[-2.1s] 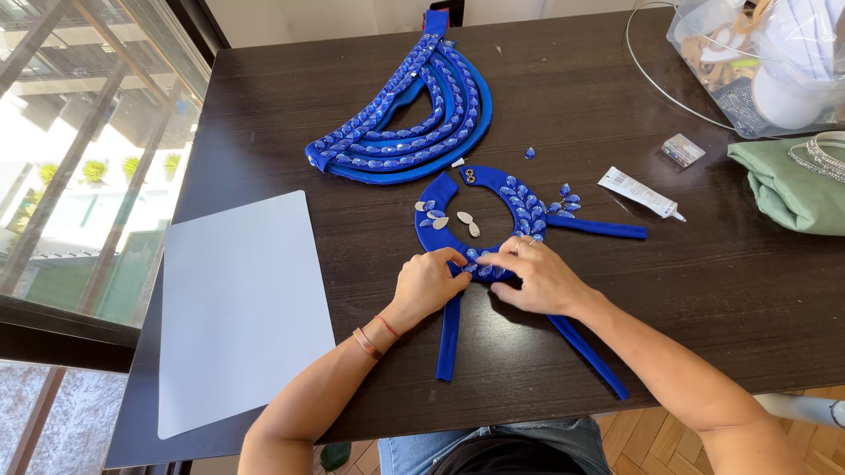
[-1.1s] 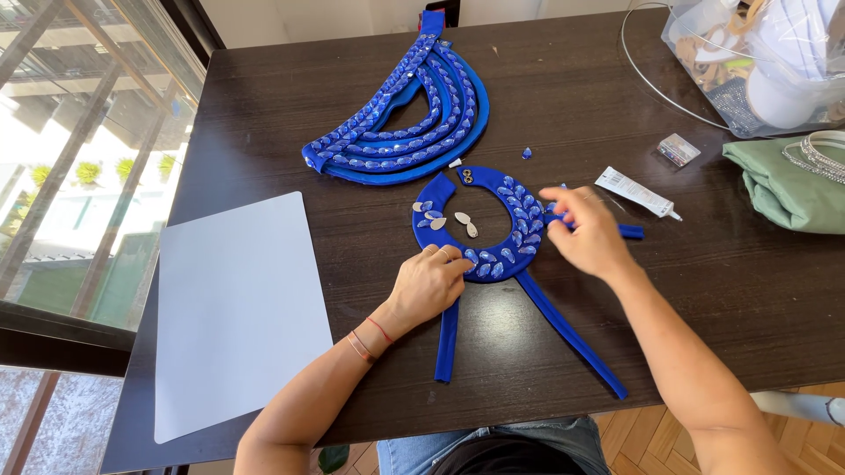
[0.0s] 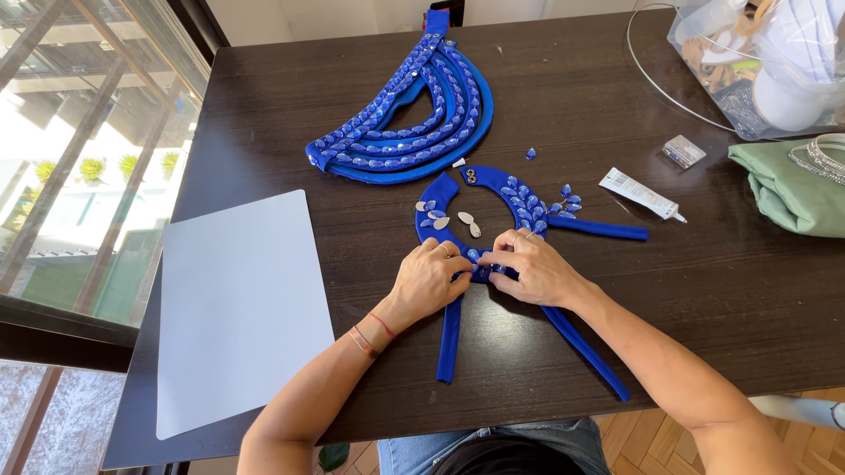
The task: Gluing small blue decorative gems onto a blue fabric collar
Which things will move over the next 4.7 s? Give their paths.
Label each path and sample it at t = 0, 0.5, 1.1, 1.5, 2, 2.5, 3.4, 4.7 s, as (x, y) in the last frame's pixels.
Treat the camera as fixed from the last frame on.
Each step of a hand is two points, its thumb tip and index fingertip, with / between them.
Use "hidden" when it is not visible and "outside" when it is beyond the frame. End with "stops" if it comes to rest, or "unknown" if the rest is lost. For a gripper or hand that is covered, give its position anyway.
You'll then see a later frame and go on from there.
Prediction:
white glue tube: (640, 194) (640, 194) (640, 194) (635, 191) (641, 190) (627, 169) (488, 235) (531, 209)
blue teardrop gem with silver back: hidden hidden (448, 251) (449, 251) (443, 235) (449, 241) (452, 257) (478, 244)
left hand: (469, 274)/(467, 269) (469, 272)/(466, 271) (441, 253)/(441, 246) (448, 252)/(437, 255) (445, 237)/(447, 229) (450, 247)/(450, 233) (453, 267)/(455, 254) (488, 254)/(481, 233)
right hand: (488, 275)/(480, 262) (479, 256)/(473, 245) (530, 199)/(525, 184) (629, 211)/(626, 179) (652, 197)/(636, 185) (613, 162)/(618, 160) (484, 254)/(490, 230) (579, 165)/(530, 214)

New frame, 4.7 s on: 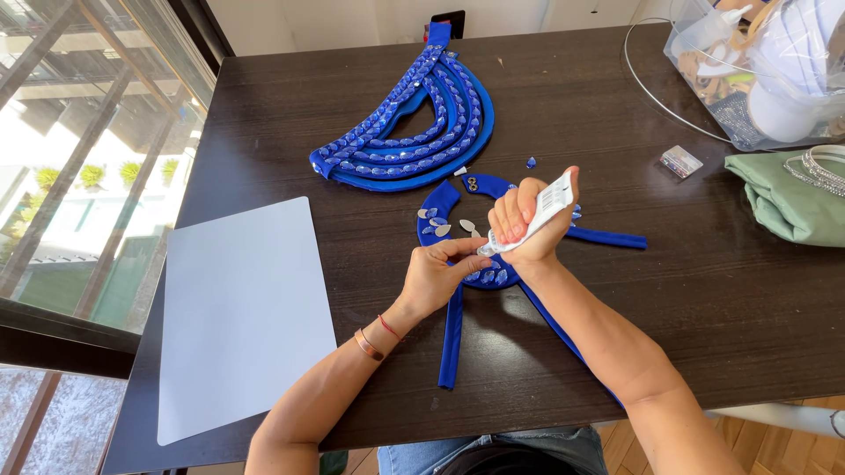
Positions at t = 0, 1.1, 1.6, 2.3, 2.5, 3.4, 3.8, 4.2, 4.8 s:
white glue tube: (535, 215) (558, 197) (623, 190) stops
blue teardrop gem with silver back: (482, 249) (483, 245) (469, 238) (474, 239) (479, 235) (479, 249) (462, 256) (462, 264) (463, 267)
left hand: (492, 259)/(485, 239) (485, 253)/(479, 233) (478, 247)/(468, 230) (483, 248)/(470, 229) (474, 246)/(465, 220) (472, 250)/(476, 244) (460, 265)/(456, 255) (459, 272)/(453, 262) (459, 279)/(454, 265)
right hand: (581, 173)/(534, 220) (607, 156)/(555, 200) (576, 168)/(584, 149) (477, 248)/(488, 205) (482, 240)/(496, 201) (484, 246)/(487, 220) (639, 164)/(685, 112) (701, 166)/(675, 206) (520, 250)/(513, 236)

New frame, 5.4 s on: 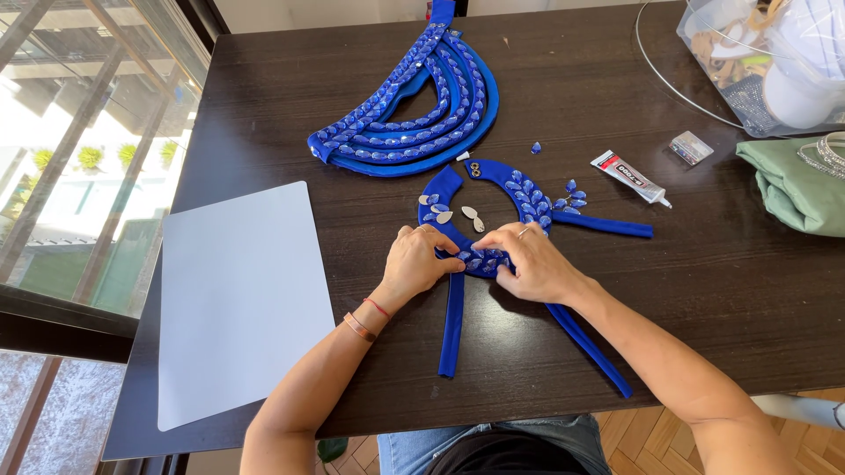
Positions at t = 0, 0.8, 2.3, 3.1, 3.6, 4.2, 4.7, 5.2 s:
white glue tube: (631, 178) (631, 178) (631, 178) (652, 135) (549, 173) (554, 171) (566, 175) (566, 176)
blue teardrop gem with silver back: (444, 216) (444, 216) (447, 215) (458, 185) (494, 206) (502, 216) stops
left hand: (461, 266)/(453, 253) (449, 256)/(456, 246) (440, 214)/(439, 220) (459, 192)/(461, 176) (491, 210)/(497, 196) (508, 224)/(501, 203) (509, 225)/(490, 192) (509, 225)/(486, 191)
right hand: (499, 267)/(483, 242) (493, 270)/(482, 242) (644, 199)/(638, 172) (637, 143)/(636, 142) (612, 132)/(548, 160) (616, 141)/(551, 164) (626, 148)/(561, 176) (627, 147)/(560, 179)

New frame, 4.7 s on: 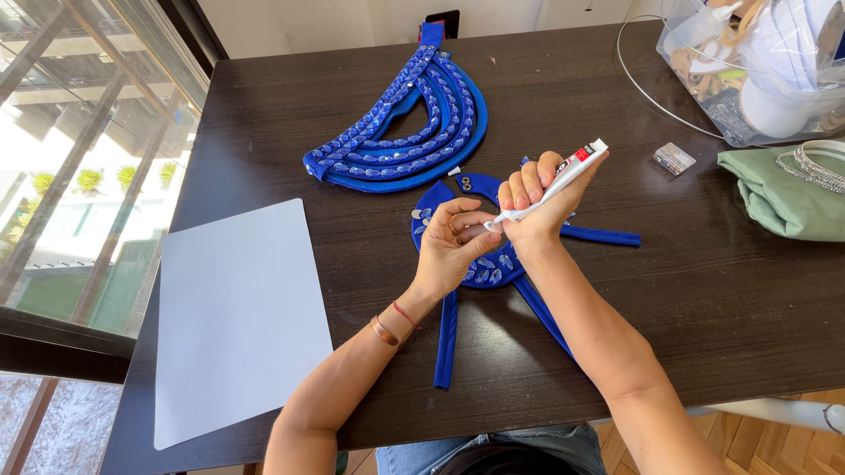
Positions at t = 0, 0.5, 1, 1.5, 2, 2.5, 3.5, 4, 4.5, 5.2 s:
white glue tube: (552, 186) (552, 187) (551, 187) (555, 186) (586, 136) (606, 156) (646, 196) stops
blue teardrop gem with silver back: (492, 227) (494, 228) (488, 224) (490, 223) (485, 221) (480, 230) (485, 232) (501, 200) (494, 204) (471, 227)
left hand: (500, 236)/(480, 204) (500, 236)/(476, 204) (495, 234)/(470, 201) (493, 234)/(469, 201) (487, 229)/(468, 206) (482, 233)/(477, 211) (434, 213)/(459, 180) (441, 196)/(454, 204) (436, 214)/(447, 212) (462, 226)/(477, 215)
right hand: (608, 160)/(548, 187) (608, 158)/(547, 191) (607, 159)/(546, 193) (610, 158)/(548, 192) (627, 116)/(574, 162) (597, 157)/(614, 138) (488, 248)/(486, 198) (501, 216)/(521, 165) (492, 221)/(512, 171) (472, 242)/(479, 189)

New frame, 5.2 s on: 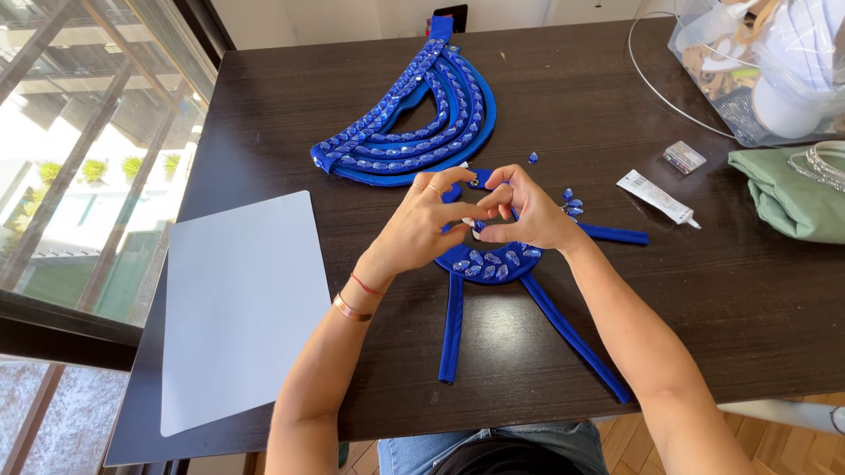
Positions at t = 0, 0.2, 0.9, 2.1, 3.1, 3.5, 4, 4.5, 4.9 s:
blue teardrop gem with silver back: (478, 226) (478, 235) (471, 243) (462, 250) stops
left hand: (469, 224)/(485, 213) (470, 235)/(481, 226) (458, 242)/(468, 234) (454, 252)/(472, 247) (444, 278)/(445, 264) (444, 280)/(445, 266) (438, 282)/(442, 265) stops
right hand: (478, 241)/(486, 187) (482, 250)/(484, 194) (498, 232)/(498, 168) (478, 263)/(469, 256) (478, 249)/(468, 247) (477, 246)/(466, 243) (454, 251)/(461, 245) (456, 240)/(459, 245) (457, 250)/(463, 249)

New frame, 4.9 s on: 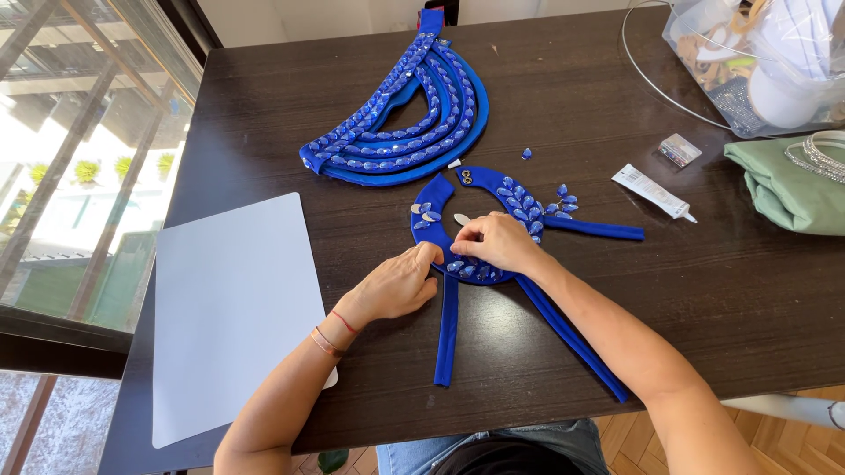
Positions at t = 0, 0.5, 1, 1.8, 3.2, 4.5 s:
white glue tube: (652, 191) (652, 191) (650, 189) (708, 159) (712, 186) (687, 200)
blue teardrop gem with silver back: (454, 267) (454, 267) (454, 267) (439, 258) hidden (432, 259)
blue teardrop gem with silver back: (456, 252) (455, 249) (455, 249) (436, 238) stops
left hand: (431, 284)/(436, 265) (430, 264)/(429, 247) (429, 246)/(406, 254) (407, 239)/(410, 233) (505, 290)/(492, 238) (424, 202)/(423, 189)
right hand: (451, 251)/(457, 249) (470, 214)/(472, 212) (641, 201)/(660, 176) (684, 172)/(703, 157) (759, 160)/(721, 174) (755, 174)/(689, 195)

